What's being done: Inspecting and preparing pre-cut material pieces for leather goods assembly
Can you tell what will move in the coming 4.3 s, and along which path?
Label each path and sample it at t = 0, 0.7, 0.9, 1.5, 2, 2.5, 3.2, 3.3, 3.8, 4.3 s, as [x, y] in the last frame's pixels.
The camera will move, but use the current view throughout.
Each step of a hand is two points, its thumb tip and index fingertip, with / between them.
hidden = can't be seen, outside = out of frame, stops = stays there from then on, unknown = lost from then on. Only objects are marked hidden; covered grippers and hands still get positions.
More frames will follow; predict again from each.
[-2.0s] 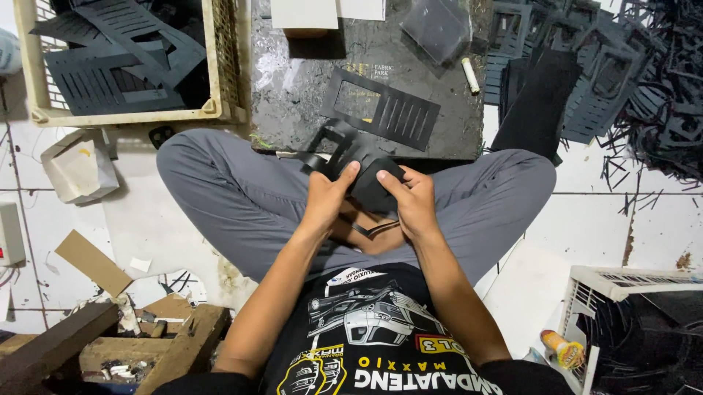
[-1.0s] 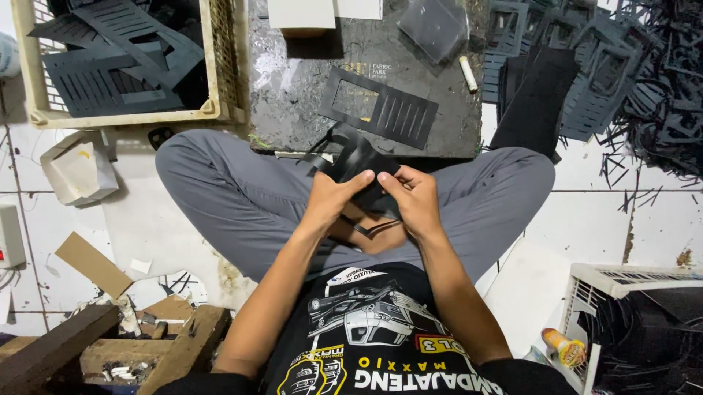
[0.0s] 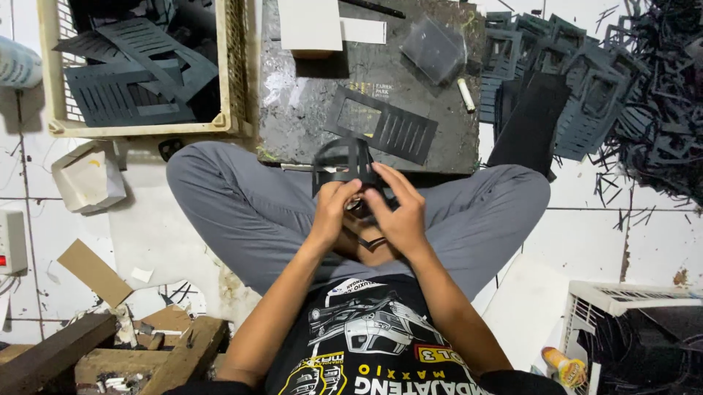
black slotted leather panel with window: [354, 170] [367, 163] [365, 164] [357, 158] [360, 162] [360, 153] [365, 152] [359, 155] [350, 152] [341, 152]
left hand: [355, 184]/[363, 196] [352, 171]/[364, 175] [359, 176]/[364, 194] [352, 181]/[361, 182] [344, 178]/[352, 177] [345, 170]/[353, 172] [349, 174]/[353, 163] [339, 167]/[346, 159] [336, 164]/[341, 156] [317, 161]/[319, 156]
right hand: [367, 191]/[373, 167] [386, 178]/[400, 159] [356, 191]/[376, 165] [378, 180]/[382, 162] [420, 171]/[413, 171] [362, 188]/[377, 166] [377, 183]/[374, 181] [399, 174]/[396, 176] [367, 187]/[372, 173] [395, 187]/[399, 166]

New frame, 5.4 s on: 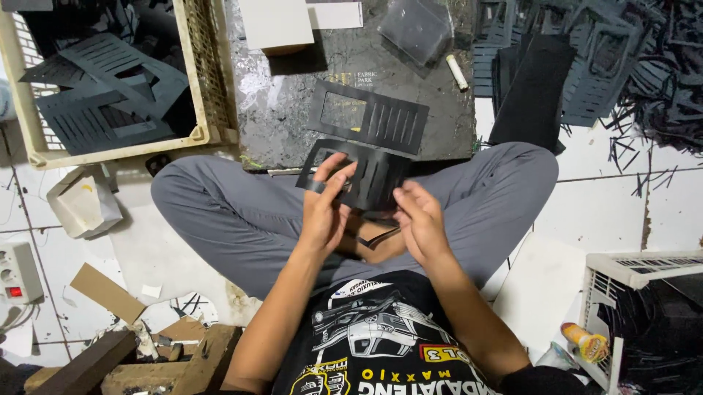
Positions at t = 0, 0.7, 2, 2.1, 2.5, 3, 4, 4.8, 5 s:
black slotted leather panel with window: [357, 176] [374, 122] [366, 116] stops
black slotted leather panel with window: [533, 94] [533, 94] [533, 94] [533, 94] [533, 94] [546, 108] [403, 172] [334, 192] [332, 190]
left hand: [341, 175]/[341, 156] [320, 126]/[315, 133] [314, 128]/[305, 129] [316, 128]/[306, 128] [361, 141]/[361, 135] [500, 192]/[502, 187] [406, 197]/[398, 182] [315, 175]/[309, 175] [317, 174]/[309, 174]
right hand: [394, 190]/[395, 182] [419, 149]/[426, 134] [417, 147]/[426, 129] [417, 146]/[427, 130] [468, 160]/[470, 149] [543, 130]/[577, 125] [424, 203]/[430, 205] [379, 184]/[369, 178] [368, 191]/[366, 217]

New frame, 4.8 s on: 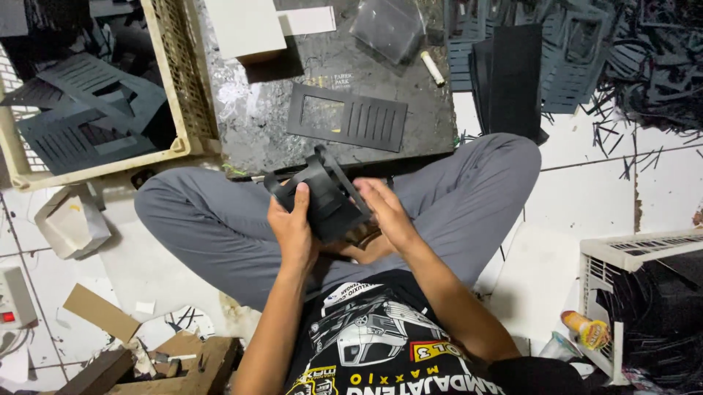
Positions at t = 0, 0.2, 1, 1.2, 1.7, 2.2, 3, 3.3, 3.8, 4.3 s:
black slotted leather panel with window: [324, 197] [321, 195] [327, 193] [350, 201] [368, 207] [415, 217] [351, 197] [351, 200] [345, 194] [347, 195]
left hand: [301, 183]/[297, 183] [303, 182]/[296, 182] [307, 183]/[299, 176] [311, 189]/[327, 179] [254, 177]/[275, 200] [331, 209]/[325, 208] [345, 193]/[341, 193] [359, 203]/[354, 199] [354, 197]/[354, 198] [358, 198]/[355, 193]
right hand: [367, 186]/[358, 180] [357, 194]/[357, 220] [371, 208]/[358, 183] [403, 184]/[367, 180] [411, 224]/[399, 213] [450, 234]/[424, 216] [373, 217]/[367, 211] [367, 209]/[364, 204] [368, 200]/[365, 202] [366, 202]/[367, 206]

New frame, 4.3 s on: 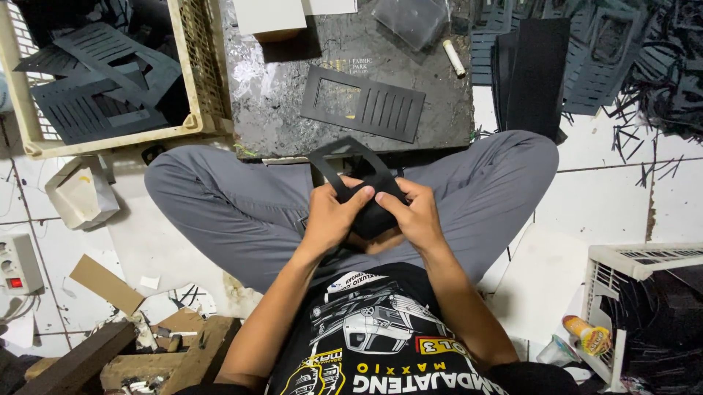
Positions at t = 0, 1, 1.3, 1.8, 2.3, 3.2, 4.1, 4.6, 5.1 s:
black slotted leather panel with window: [360, 189] [363, 194] [360, 192] [356, 187] [352, 178] [344, 180] [338, 179] [332, 175] [337, 170]
left hand: [372, 193]/[368, 188] [371, 189]/[365, 188] [373, 192]/[368, 193] [372, 194]/[366, 193] [365, 186]/[361, 183] [353, 194]/[353, 187] [349, 186]/[346, 183] [342, 187]/[341, 185] [359, 180]/[342, 162]
right hand: [379, 197]/[380, 202] [380, 194]/[378, 194] [382, 195]/[380, 196] [381, 192]/[379, 189] [376, 191]/[377, 188] [364, 195]/[364, 193] [358, 190]/[359, 191] [359, 185]/[355, 179] [362, 183]/[364, 177]

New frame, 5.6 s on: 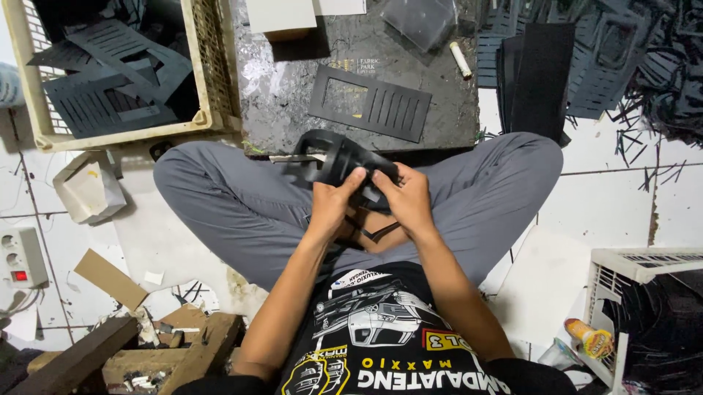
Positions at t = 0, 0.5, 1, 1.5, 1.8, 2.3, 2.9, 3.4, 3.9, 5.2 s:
black slotted leather panel with window: [344, 167] [337, 161] [330, 168] [350, 175] [360, 156] [355, 155] [353, 157] [351, 157] [358, 161] [346, 157]
left hand: [362, 169]/[353, 161] [364, 180]/[352, 168] [357, 181]/[350, 170] [355, 180]/[355, 182] [335, 167]/[346, 181] [351, 171]/[359, 161] [351, 184]/[362, 181] [339, 177]/[345, 167] [349, 178]/[356, 179] [334, 175]/[339, 164]
right hand: [377, 175]/[374, 177] [369, 178]/[372, 183] [371, 179]/[374, 166] [389, 177]/[380, 184] [392, 175]/[379, 173] [371, 183]/[381, 153] [367, 175]/[363, 159] [399, 165]/[394, 174] [367, 179]/[367, 174] [396, 163]/[392, 167]

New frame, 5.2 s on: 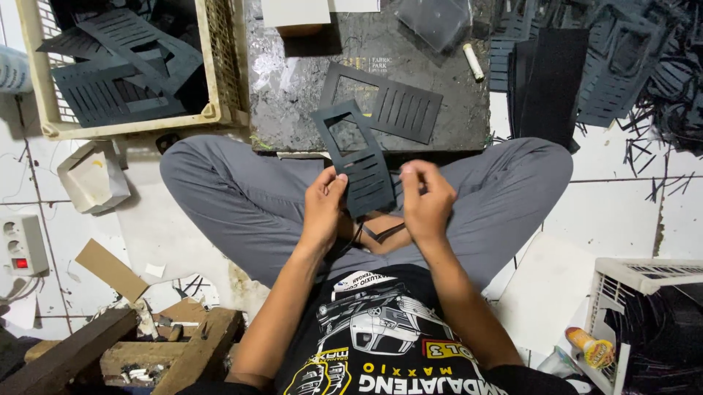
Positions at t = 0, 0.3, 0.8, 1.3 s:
black slotted leather panel with window: [356, 159] [354, 157] [336, 151] [338, 150]
left hand: [343, 177]/[349, 166] [339, 175]/[343, 164] [318, 169]/[321, 158] [326, 167]/[327, 155]
right hand: [407, 167]/[404, 171] [374, 181]/[379, 172] [382, 195]/[381, 201] [345, 208]/[359, 181]

